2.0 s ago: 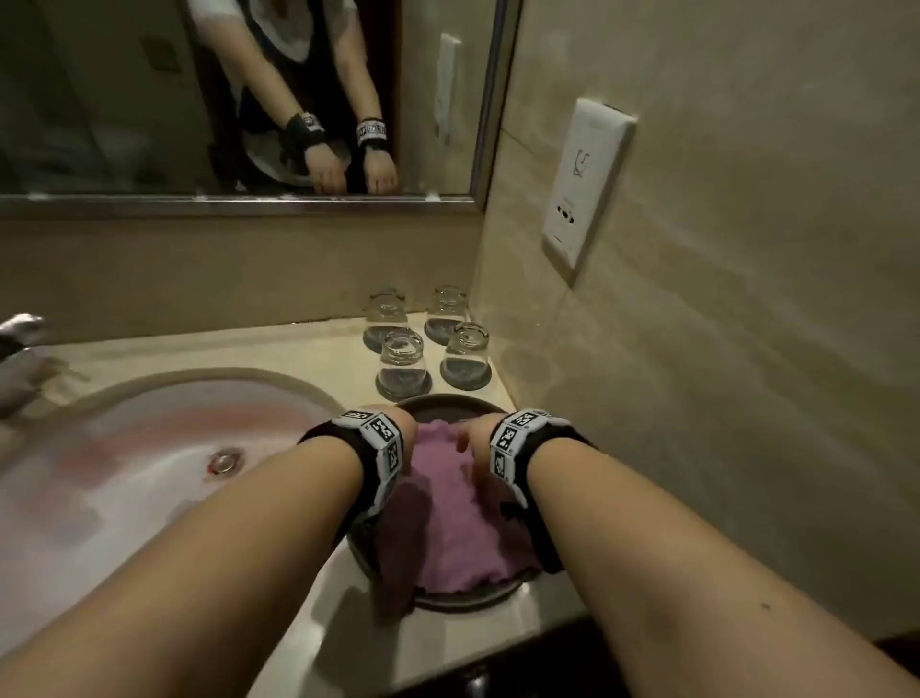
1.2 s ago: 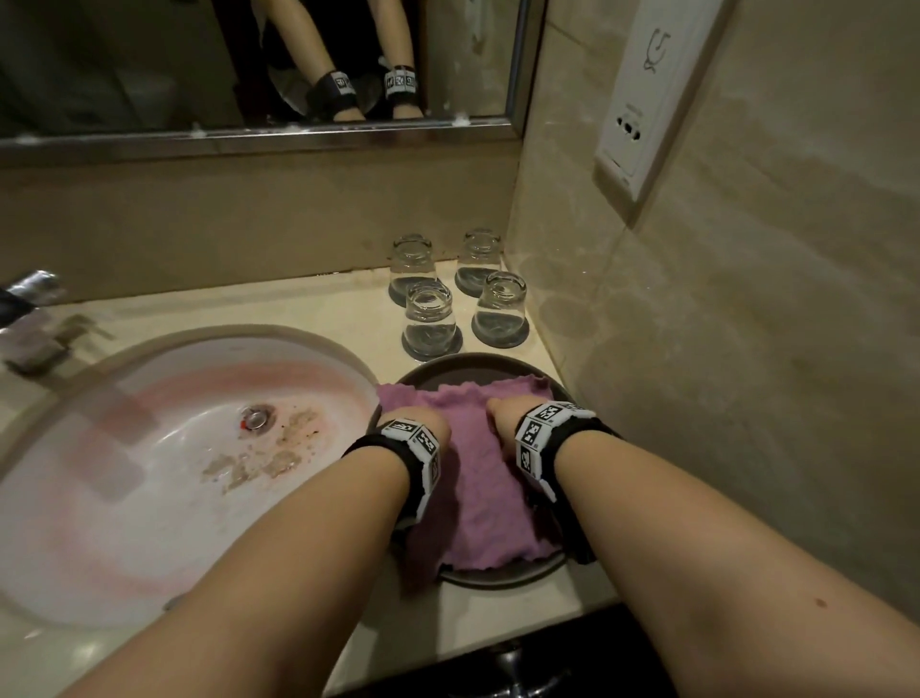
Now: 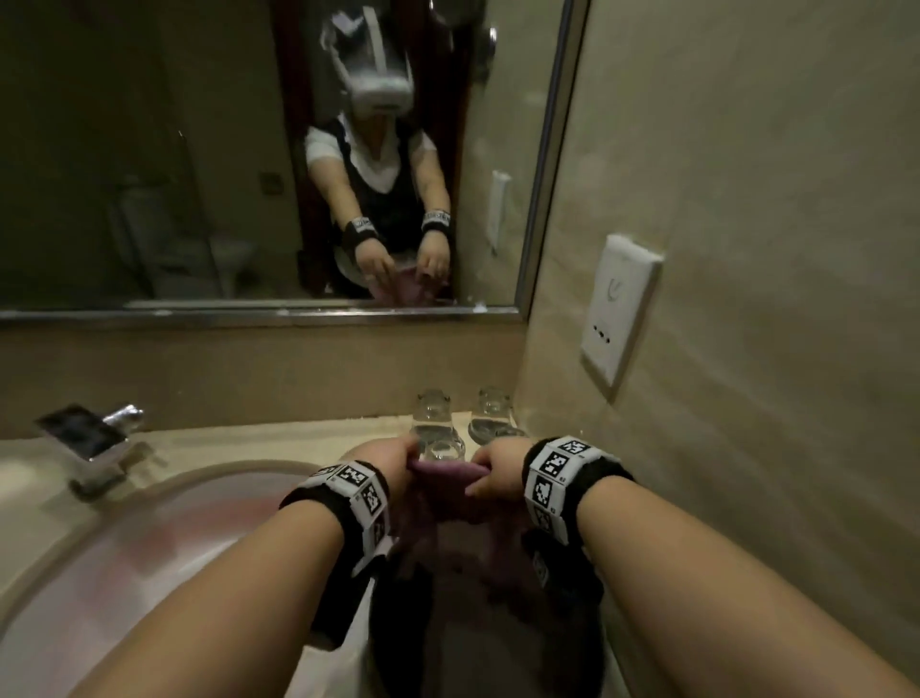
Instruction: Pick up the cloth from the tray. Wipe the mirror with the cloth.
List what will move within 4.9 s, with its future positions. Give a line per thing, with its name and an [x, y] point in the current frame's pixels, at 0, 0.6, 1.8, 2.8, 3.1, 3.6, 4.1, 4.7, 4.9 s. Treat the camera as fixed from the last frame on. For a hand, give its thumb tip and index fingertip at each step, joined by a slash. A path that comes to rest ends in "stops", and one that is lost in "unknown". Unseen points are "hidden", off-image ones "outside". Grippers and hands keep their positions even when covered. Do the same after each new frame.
pink-purple cloth: [448, 489] [412, 184] outside outside outside [505, 1] [502, 75] [494, 145] [497, 133]
left hand: [416, 467]/[418, 459] [358, 139]/[354, 116] outside [478, 16]/outside outside [491, 46]/outside [476, 118]/[494, 79] [463, 175]/[481, 136] [464, 172]/[485, 126]
right hand: [467, 490]/[478, 485] [470, 160]/[480, 164] outside [484, 18]/outside outside [483, 57]/outside [479, 126]/[513, 63] [466, 194]/[498, 140] [470, 183]/[500, 114]

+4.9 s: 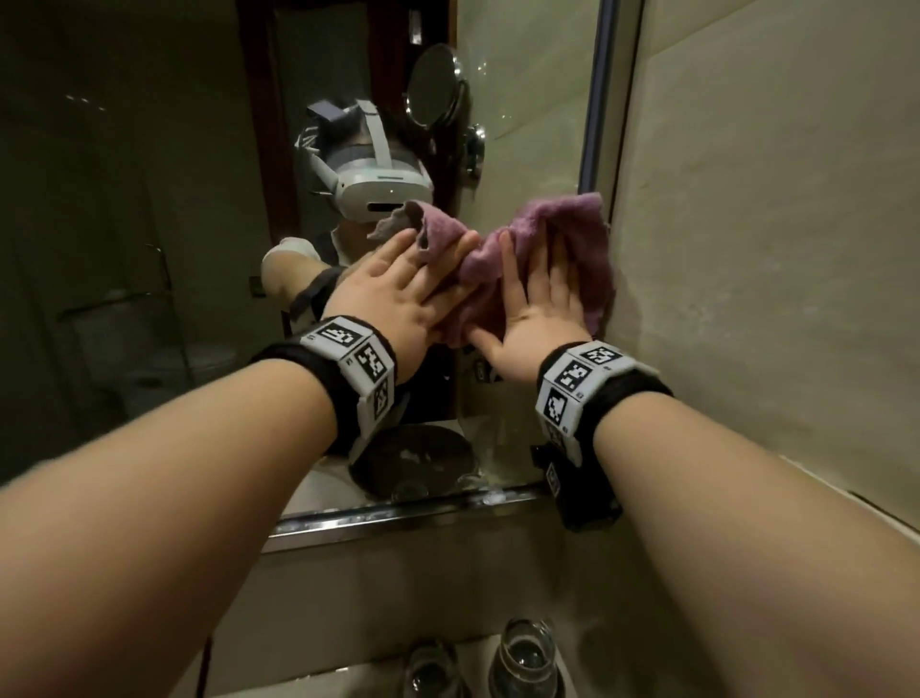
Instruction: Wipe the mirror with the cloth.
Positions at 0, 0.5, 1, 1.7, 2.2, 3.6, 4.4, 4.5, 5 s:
pink-purple cloth: [506, 263] [498, 314] [492, 408] [476, 453] [462, 466] [319, 519] [442, 463] [428, 475] [289, 534]
left hand: [457, 318]/[485, 251] [454, 362]/[479, 297] [445, 443]/[477, 386] [439, 514]/[460, 448] [428, 548]/[447, 472] [265, 592]/[285, 518] [367, 539]/[407, 486] [358, 553]/[397, 499] [185, 611]/[247, 546]
right hand: [467, 330]/[505, 232] [468, 370]/[503, 279] [463, 445]/[514, 380] [465, 482]/[500, 423] [458, 492]/[487, 435] [310, 548]/[355, 486] [420, 501]/[460, 429] [405, 514]/[452, 448] [304, 539]/[346, 496]

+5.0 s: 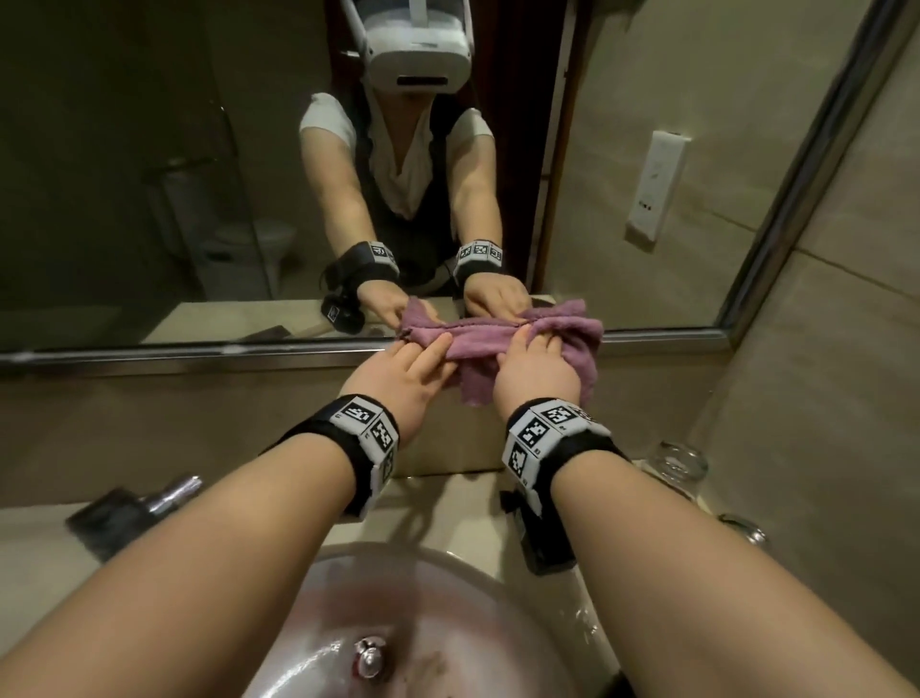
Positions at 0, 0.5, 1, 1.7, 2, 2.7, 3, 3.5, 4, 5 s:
pink-purple cloth: [496, 345] [420, 350] [368, 353] [298, 353] [278, 354] [198, 357] [101, 358] outside outside outside
left hand: [427, 393]/[462, 352] [356, 388]/[375, 383] [334, 387]/[356, 341] [266, 380]/[285, 338] [245, 383]/[263, 340] [161, 390]/[188, 337] [63, 392]/[93, 340] outside outside outside
right hand: [507, 352]/[534, 322] [433, 372]/[438, 330] [388, 391]/[392, 340] [309, 391]/[328, 334] [278, 395]/[303, 333] [190, 399]/[228, 340] [86, 401]/[133, 344] outside/[25, 347] outside outside

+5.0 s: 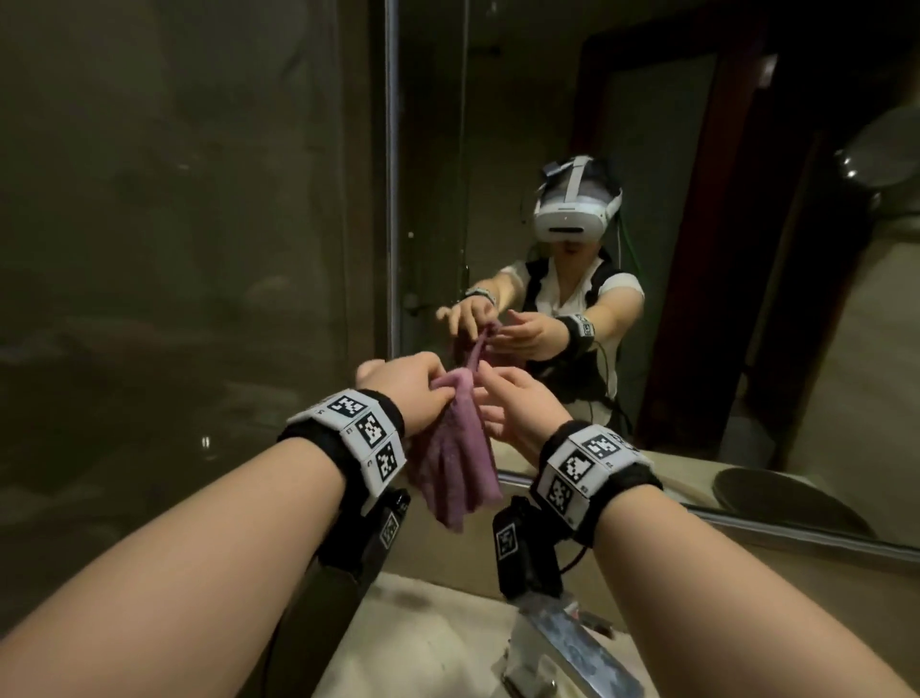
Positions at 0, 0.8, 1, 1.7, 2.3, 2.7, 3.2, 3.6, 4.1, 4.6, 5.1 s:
pink-purple cloth: [457, 449] [458, 219] [454, 151] [449, 15] [437, 102] [486, 65] [439, 169] [420, 233] [418, 311] [418, 376] [419, 452]
left hand: [453, 376]/[445, 380] [422, 204]/[435, 197] [428, 141]/[442, 125] [437, 31]/outside [425, 148]/[414, 61] [478, 102]/[468, 7] [430, 192]/[423, 124] [411, 245]/[413, 197] [406, 318]/[413, 280] [409, 388]/[410, 352] [414, 473]/[408, 440]
right hand: [472, 370]/[459, 392] [486, 169]/[483, 180] [476, 115]/[477, 110] [458, 67]/outside [421, 158]/[425, 84] [473, 119]/[490, 34] [438, 209]/[437, 140] [421, 267]/[416, 207] [435, 348]/[421, 298] [444, 418]/[425, 376] [448, 511]/[435, 488]

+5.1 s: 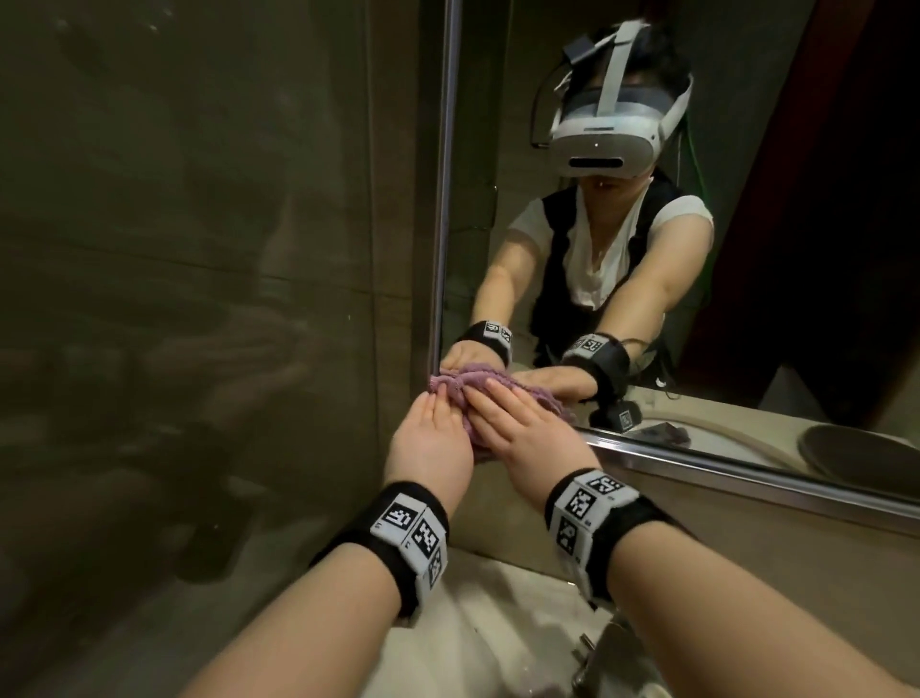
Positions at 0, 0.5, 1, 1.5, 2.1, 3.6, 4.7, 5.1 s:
pink-purple cloth: [469, 400] [524, 442] [631, 390] [670, 200] outside outside outside outside
left hand: [464, 429]/[453, 384] [510, 453]/[509, 405] [583, 376]/[568, 365] [678, 167]/[637, 131] [501, 137]/[481, 91] outside outside outside
right hand: [511, 482]/[488, 449] [539, 445]/[528, 410] [676, 351]/[624, 339] [679, 230]/[685, 154] outside outside outside [506, 12]/outside

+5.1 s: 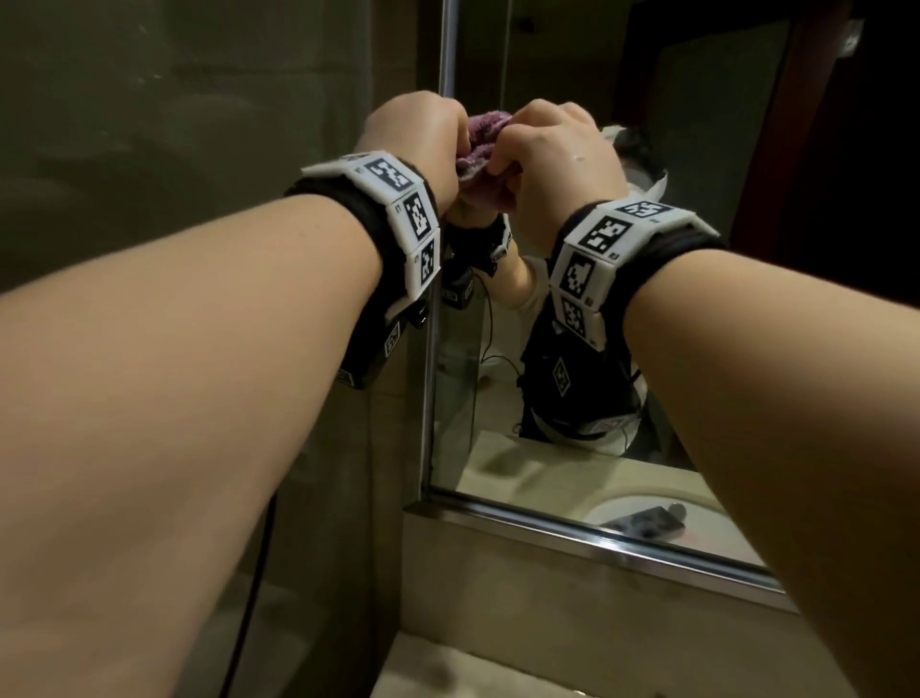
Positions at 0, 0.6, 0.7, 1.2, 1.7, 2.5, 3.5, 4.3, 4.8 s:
pink-purple cloth: [484, 153] [475, 235] [473, 240] [466, 356] [452, 477] [625, 455] [823, 497] outside outside
left hand: [454, 161]/[467, 141] [446, 242]/[461, 225] [444, 248]/[461, 229] [443, 368]/[454, 354] [429, 499]/[437, 487] [619, 482]/[606, 435] [804, 502]/[795, 473] outside/[912, 566] outside
right hand: [485, 182]/[488, 155] [489, 259]/[475, 237] [481, 261]/[472, 242] [466, 397]/[471, 385] [465, 542]/[458, 513] [668, 506]/[650, 494] [905, 552]/[839, 526] outside outside

